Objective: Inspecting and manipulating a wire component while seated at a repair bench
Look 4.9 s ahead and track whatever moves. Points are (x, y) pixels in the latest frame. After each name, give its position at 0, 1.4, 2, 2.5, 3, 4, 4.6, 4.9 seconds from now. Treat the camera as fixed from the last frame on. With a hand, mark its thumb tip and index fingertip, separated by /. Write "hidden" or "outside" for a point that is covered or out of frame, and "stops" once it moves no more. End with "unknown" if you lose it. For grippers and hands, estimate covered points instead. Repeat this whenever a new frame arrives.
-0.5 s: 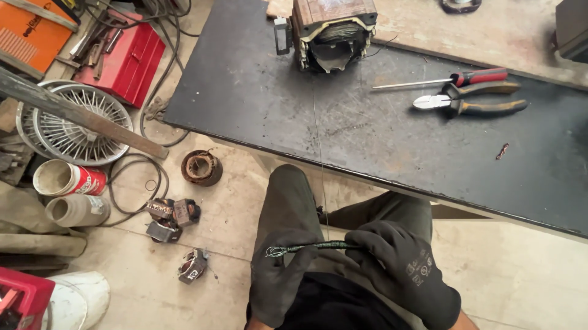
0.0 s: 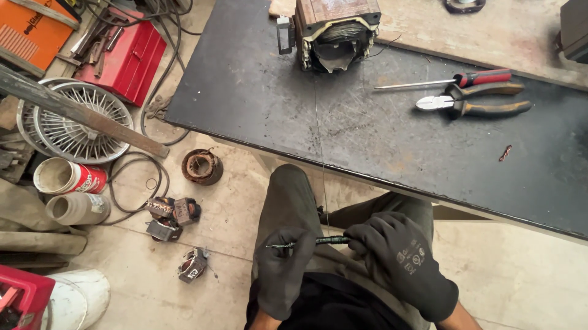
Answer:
green wound wire bundle: (319, 241) (323, 233) (323, 230) (319, 233) (321, 240) (345, 230) (347, 221) (357, 223)
left hand: (309, 235)/(308, 246) (318, 227)/(319, 229) (318, 224)/(318, 230) (320, 234)/(318, 236) (334, 239)/(326, 241) (326, 245)/(338, 231) (312, 238)/(308, 219) (317, 241)/(320, 228)
right hand: (362, 248)/(349, 234) (339, 249)/(336, 219) (344, 232)/(338, 220) (345, 238)/(336, 221) (336, 255)/(341, 223) (337, 255)/(325, 242) (348, 238)/(338, 243) (357, 235)/(316, 203)

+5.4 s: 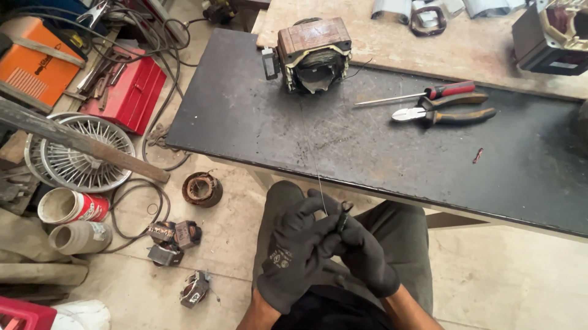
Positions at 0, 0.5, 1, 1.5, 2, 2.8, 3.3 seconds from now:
green wound wire bundle: (341, 226) (331, 218) (325, 202) (324, 202) (328, 198) (327, 193) (322, 189)
left hand: (338, 230)/(346, 214) (334, 215)/(341, 211) (327, 205)/(338, 204) (327, 205)/(337, 198) (336, 203)/(344, 200) (326, 196)/(339, 191) (324, 194)/(334, 192)
right hand: (342, 239)/(315, 195) (344, 238)/(336, 227) (346, 222)/(333, 237) (338, 229)/(328, 218) (345, 222)/(330, 216) (346, 216)/(329, 218) (341, 209)/(351, 232)

